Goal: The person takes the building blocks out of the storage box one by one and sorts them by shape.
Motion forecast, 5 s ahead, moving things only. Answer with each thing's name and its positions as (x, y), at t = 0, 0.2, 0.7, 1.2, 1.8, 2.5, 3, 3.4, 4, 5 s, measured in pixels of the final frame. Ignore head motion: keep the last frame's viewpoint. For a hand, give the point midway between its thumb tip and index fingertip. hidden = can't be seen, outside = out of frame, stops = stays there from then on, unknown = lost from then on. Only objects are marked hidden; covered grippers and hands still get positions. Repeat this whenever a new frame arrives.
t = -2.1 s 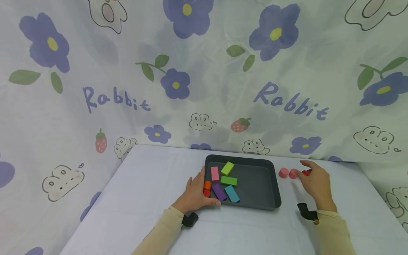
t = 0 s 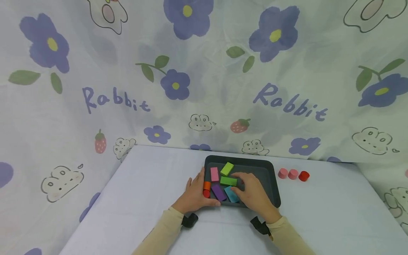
red cylinder block: (206, 193) (206, 193) (206, 193) (206, 193) (207, 193) (211, 191) (215, 188) (224, 183) (238, 178) (265, 173)
right hand: (225, 184) (219, 186) (209, 187) (202, 192) (201, 194) (203, 194) (208, 191) (216, 186) (231, 181) (259, 175)

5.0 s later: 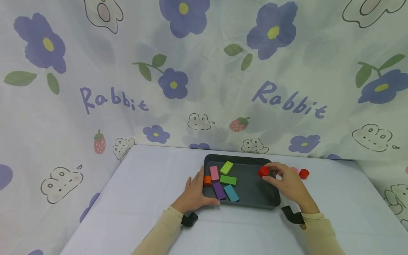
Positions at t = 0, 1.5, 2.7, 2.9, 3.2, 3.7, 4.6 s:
red cylinder block: (264, 171) (301, 164) (316, 168) (316, 170) (316, 172) (315, 174) (314, 175)
right hand: (258, 174) (296, 166) (314, 170) (314, 172) (313, 174) (313, 176) (310, 169)

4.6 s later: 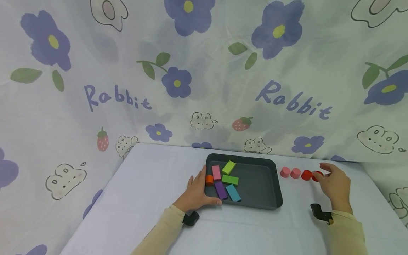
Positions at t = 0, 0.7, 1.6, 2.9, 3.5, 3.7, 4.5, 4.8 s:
right hand: (314, 170) (287, 166) (257, 169) (213, 174) (206, 174) (205, 175) (202, 182) (201, 184)

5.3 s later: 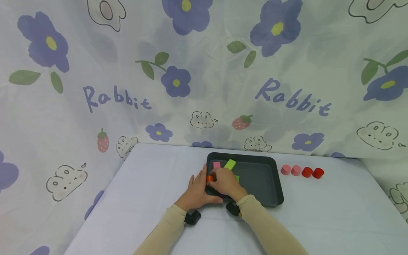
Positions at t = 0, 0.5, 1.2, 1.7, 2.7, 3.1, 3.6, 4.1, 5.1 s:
orange cylinder block: (210, 179) (212, 181) (222, 176) (236, 172) (269, 167) (280, 166) (296, 165) (310, 165) (329, 168)
right hand: (202, 181) (203, 182) (213, 178) (229, 175) (262, 169) (274, 167) (290, 167) (305, 166) (325, 169)

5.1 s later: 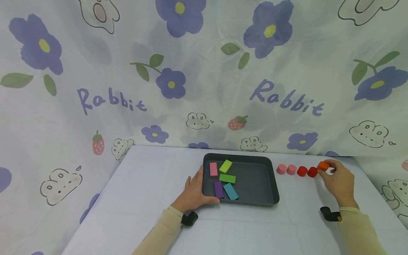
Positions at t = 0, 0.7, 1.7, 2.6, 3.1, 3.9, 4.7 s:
right hand: (319, 168) (324, 171) (323, 175) (315, 165) (295, 164) (262, 170) (238, 179)

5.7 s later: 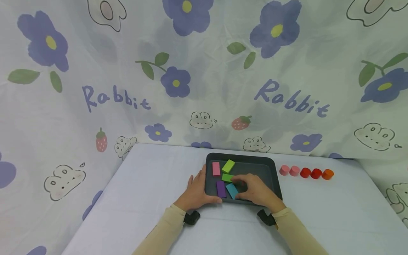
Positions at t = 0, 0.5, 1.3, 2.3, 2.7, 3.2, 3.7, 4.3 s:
blue rectangular block: (232, 191) (232, 191) (233, 191) (241, 183) (248, 181) (257, 181) (269, 180) (278, 178)
right hand: (226, 190) (226, 192) (226, 193) (234, 184) (242, 183) (251, 183) (262, 183) (273, 180)

